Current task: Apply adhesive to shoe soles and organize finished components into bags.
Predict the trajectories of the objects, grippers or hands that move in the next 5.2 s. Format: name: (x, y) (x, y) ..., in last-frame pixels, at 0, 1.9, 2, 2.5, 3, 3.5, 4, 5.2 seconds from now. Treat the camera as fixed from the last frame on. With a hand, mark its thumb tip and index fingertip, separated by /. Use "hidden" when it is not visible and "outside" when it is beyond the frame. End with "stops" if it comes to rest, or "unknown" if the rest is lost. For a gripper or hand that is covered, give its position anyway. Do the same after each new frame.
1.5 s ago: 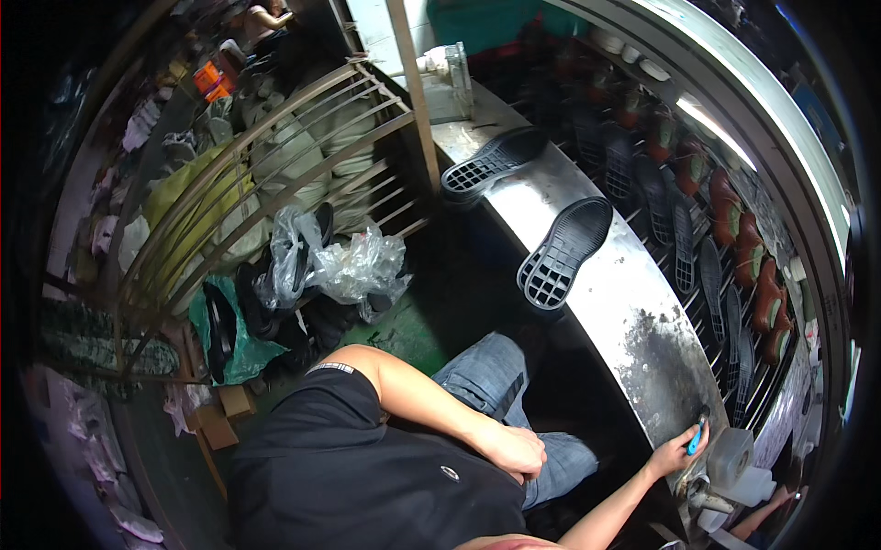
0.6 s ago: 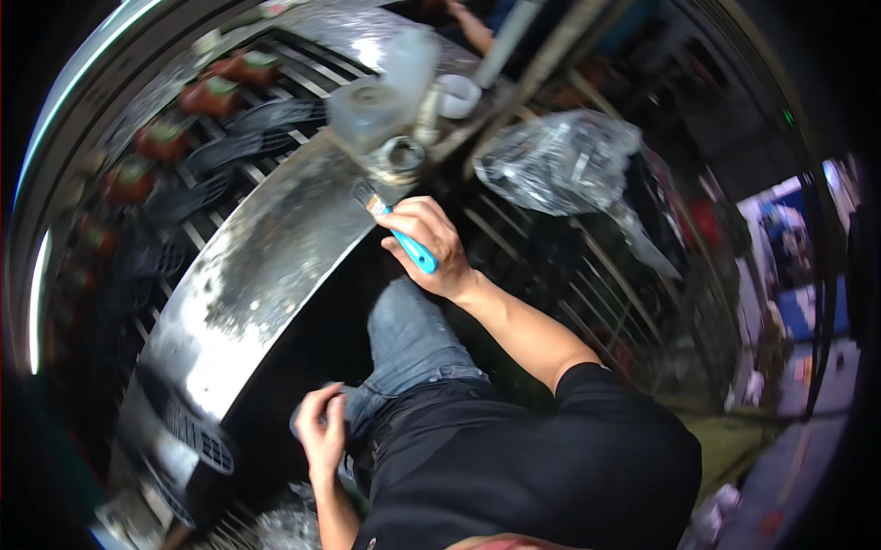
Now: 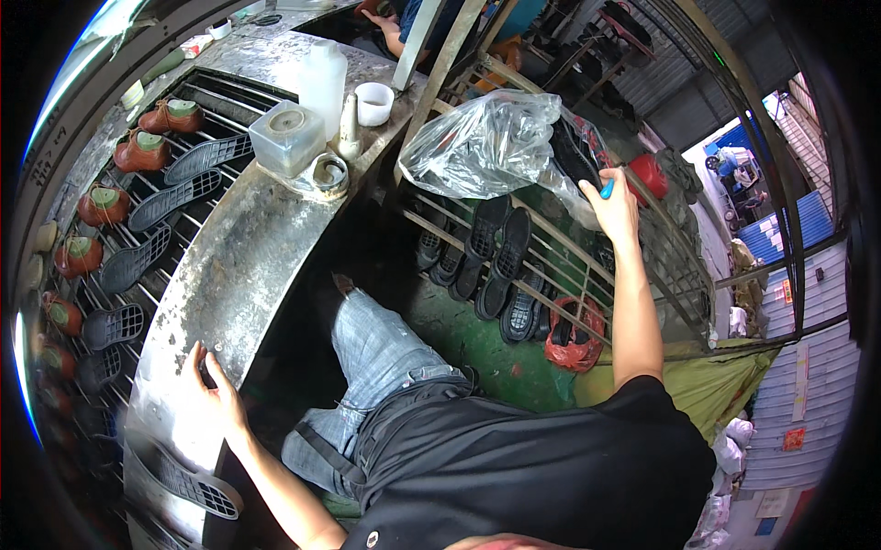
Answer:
blue-handled glue brush: (607, 188) (580, 198) (556, 188) (371, 349) (339, 284) (242, 359) (238, 374) (222, 250)
clear plastic bag with red print: (489, 144) (508, 198) (497, 213) (352, 424) (307, 439) (310, 544) (310, 548) outside
left hand: (206, 357)/(194, 346) (228, 352)/(202, 339) (245, 353)/(210, 336) (270, 442)/(268, 443) (299, 514)/(312, 518) outside outside (314, 443)/(296, 430)
right hand: (584, 183)/(606, 173) (563, 206)/(567, 180) (546, 224)/(546, 199) (394, 375)/(365, 364) (326, 312)/(313, 286) (246, 381)/(213, 354) (244, 387)/(210, 374) (219, 278)/(195, 256)

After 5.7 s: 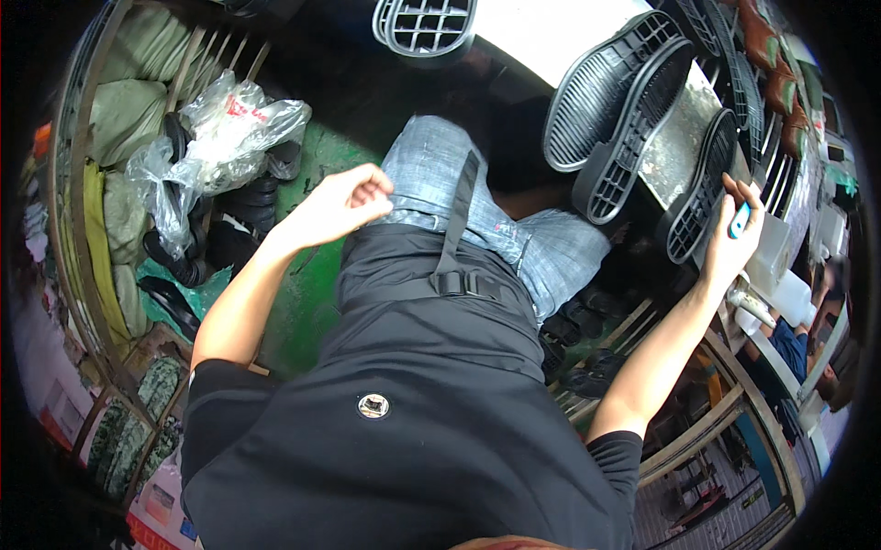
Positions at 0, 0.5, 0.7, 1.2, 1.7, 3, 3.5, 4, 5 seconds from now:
blue-handled glue brush: (741, 217) (706, 205) (705, 202) (704, 198) (681, 205) (701, 270) (684, 306) (711, 314) (715, 286)
black rubber shoe sole: (699, 186) (708, 163) (698, 154) (680, 147) (654, 146) (564, 182) (573, 201) (575, 180) (585, 193)
black rubber shoe sole: (635, 131) (635, 131) (635, 131) (601, 73) (590, 61) stops
left hand: (392, 207)/(391, 193) (393, 171)/(392, 165) (506, 197)/(514, 167) (515, 97)/(526, 94) (585, 200)/(594, 201) (569, 167)/(599, 204) (606, 214)/(614, 211) (573, 157)/(604, 199) (591, 169)/(615, 188)
right hand: (730, 196)/(739, 184) (689, 189)/(709, 175) (687, 189)/(708, 175) (681, 193)/(706, 178) (657, 202)/(686, 191) (695, 253)/(700, 248) (694, 294)/(694, 296) (708, 291)/(713, 288) (719, 274)/(711, 276)

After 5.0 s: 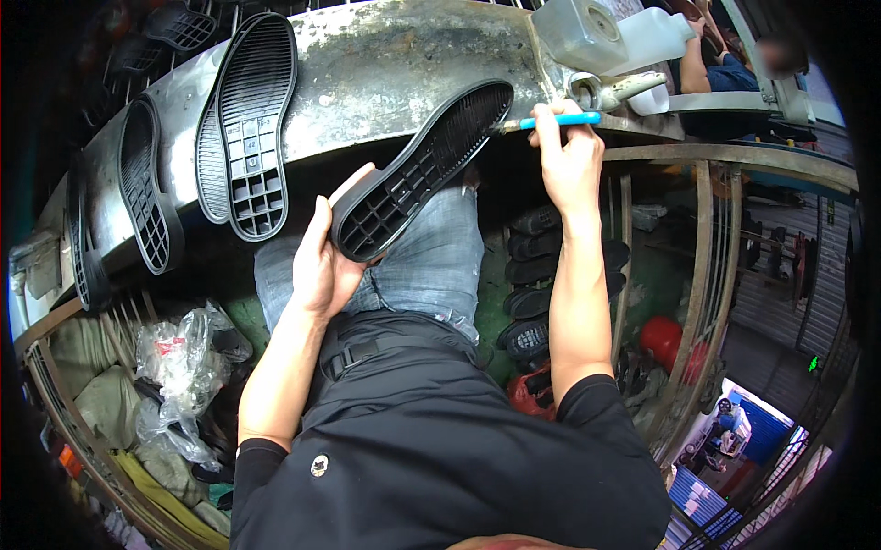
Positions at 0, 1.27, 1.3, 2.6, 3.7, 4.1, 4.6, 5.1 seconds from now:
blue-handled glue brush: (551, 121) (479, 171) (485, 158) (468, 78) (479, 72) (476, 73) (473, 77) (572, 142)
black rubber shoe sole: (420, 170) (407, 166) (407, 165) outside stops
black rubber shoe sole: (212, 144) (212, 144) (212, 144) hidden (215, 119) (222, 96) (183, 28) (375, 175)
left hand: (317, 193)/(369, 170) (305, 195)/(355, 170) (302, 195)/(353, 169) outside (276, 120)/(249, 78) (247, 163)/(235, 129) (159, 147)/(156, 115) (313, 231)/(357, 182)
right hand: (538, 110)/(540, 118) (450, 178)/(457, 180) (467, 154)/(473, 160) (448, 76)/(468, 57) (462, 66)/(473, 55) (459, 68)/(474, 54) (455, 70)/(471, 55) (558, 124)/(563, 119)

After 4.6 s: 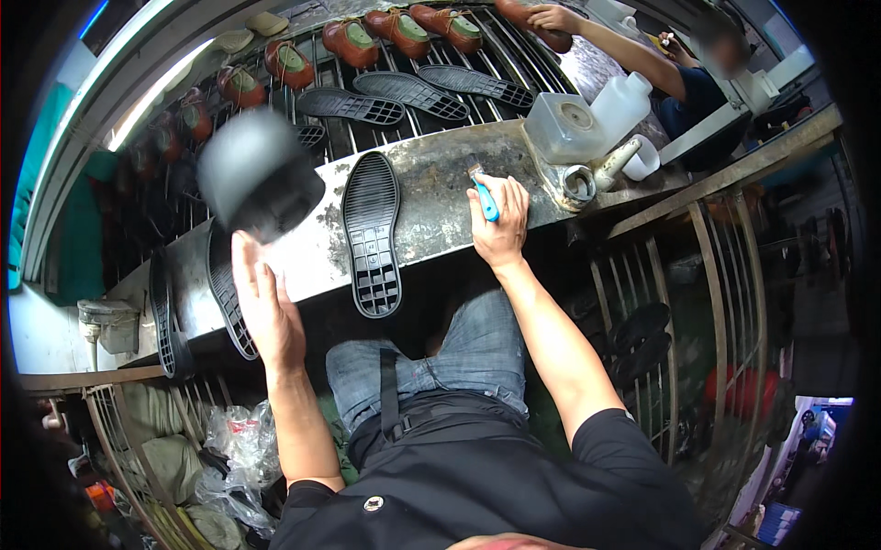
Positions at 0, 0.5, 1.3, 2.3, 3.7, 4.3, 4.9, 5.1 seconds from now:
blue-handled glue brush: (485, 197) (572, 231) (511, 231) (494, 274) (554, 218) (472, 319) (526, 254) (556, 209)
black rubber shoe sole: (262, 176) (419, 289) (451, 280) (456, 275) (459, 286) stops
left hand: (255, 265)/(245, 238) (379, 332)/(409, 295) (395, 316)/(432, 300) (397, 314)/(431, 296) (388, 316)/(420, 294) (388, 319)/(430, 301) (392, 322)/(421, 298) (391, 317)/(419, 293)
right hand: (470, 194)/(480, 178) (557, 220)/(561, 214) (503, 229)/(497, 222) (476, 276)/(482, 261) (553, 208)/(548, 213) (463, 330)/(465, 314) (514, 251)/(518, 255) (547, 202)/(551, 204)

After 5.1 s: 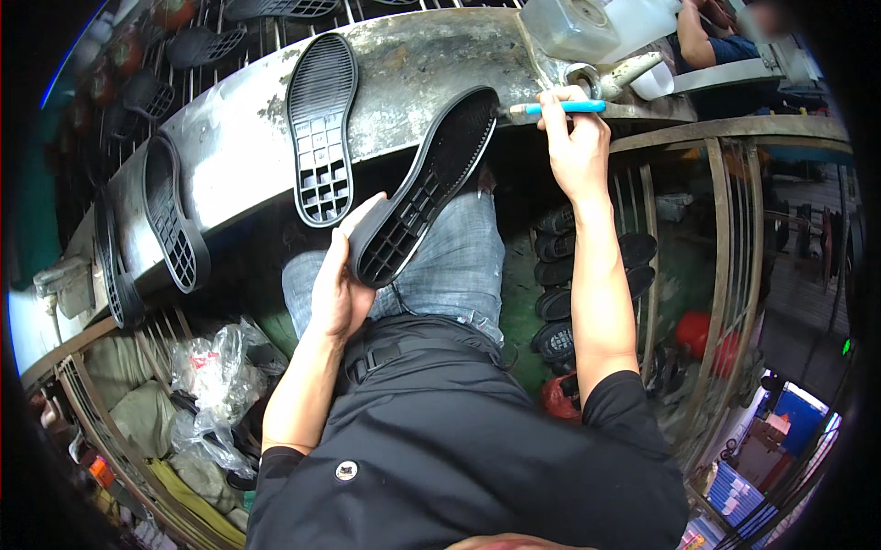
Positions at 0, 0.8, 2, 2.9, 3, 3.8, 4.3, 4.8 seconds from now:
blue-handled glue brush: (553, 109) (449, 84) (457, 77) (610, 132) (608, 130) (478, 163) (540, 176) (586, 140)
black rubber shoe sole: (424, 187) outside outside stops
black rubber shoe sole: (175, 210) (175, 210) (165, 185) (441, 184) (442, 186) (423, 188) (439, 194) (433, 182)
left hand: (340, 228)/(378, 198) outside (185, 238)/(172, 190) (374, 212)/(408, 189) (373, 207)/(420, 192) (355, 221)/(407, 206) (371, 228)/(421, 211) (356, 217)/(410, 203)
right hand: (544, 99)/(548, 103) (427, 84)/(446, 61) (438, 76)/(455, 57) (598, 127)/(600, 117) (599, 125)/(600, 116) (470, 156)/(465, 148) (537, 160)/(542, 157) (573, 128)/(564, 122)

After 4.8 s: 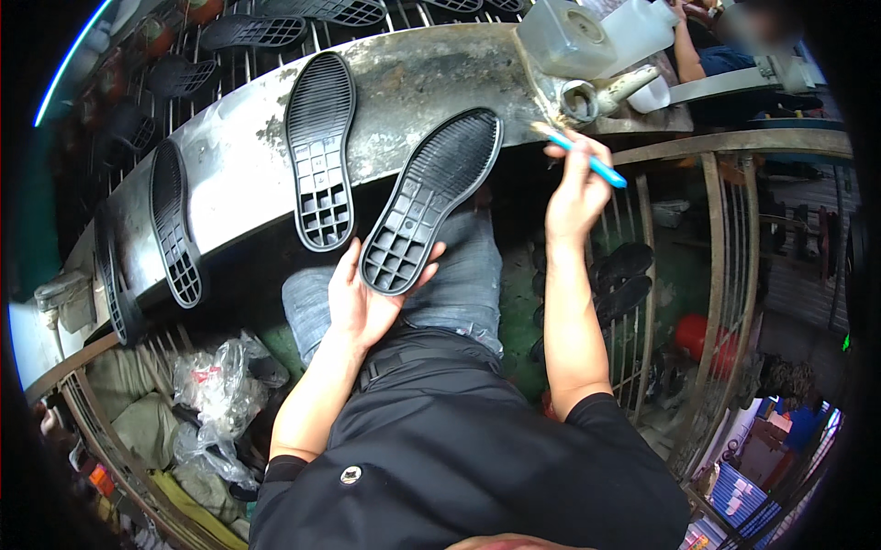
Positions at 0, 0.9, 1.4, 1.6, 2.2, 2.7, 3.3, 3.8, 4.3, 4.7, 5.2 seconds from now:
blue-handled glue brush: (581, 155) (493, 191) (545, 131) (521, 131) (495, 155) (413, 314) (540, 146) (486, 97) (452, 106) (445, 109) (440, 93)
black rubber shoe sole: (429, 201) (426, 205) (423, 205) (421, 207) (419, 205) (417, 210) (421, 211) (369, 104) outside outside outside
left hand: (354, 236)/(407, 221) (347, 244)/(383, 213) (340, 242)/(382, 213) (340, 242)/(383, 218) (342, 244)/(394, 222) (339, 253)/(385, 233) (333, 248)/(378, 217) (326, 140)/(337, 100) outside (462, 6)/outside (197, 235)/(178, 211)
right hand: (568, 143)/(559, 138) (480, 187)/(478, 192) (536, 119)/(537, 127) (512, 120)/(513, 120) (483, 150)/(477, 147) (403, 324)/(395, 300) (529, 135)/(531, 142) (462, 99)/(475, 79) (429, 109)/(446, 81) (425, 104)/(445, 79) (419, 97)/(443, 75)

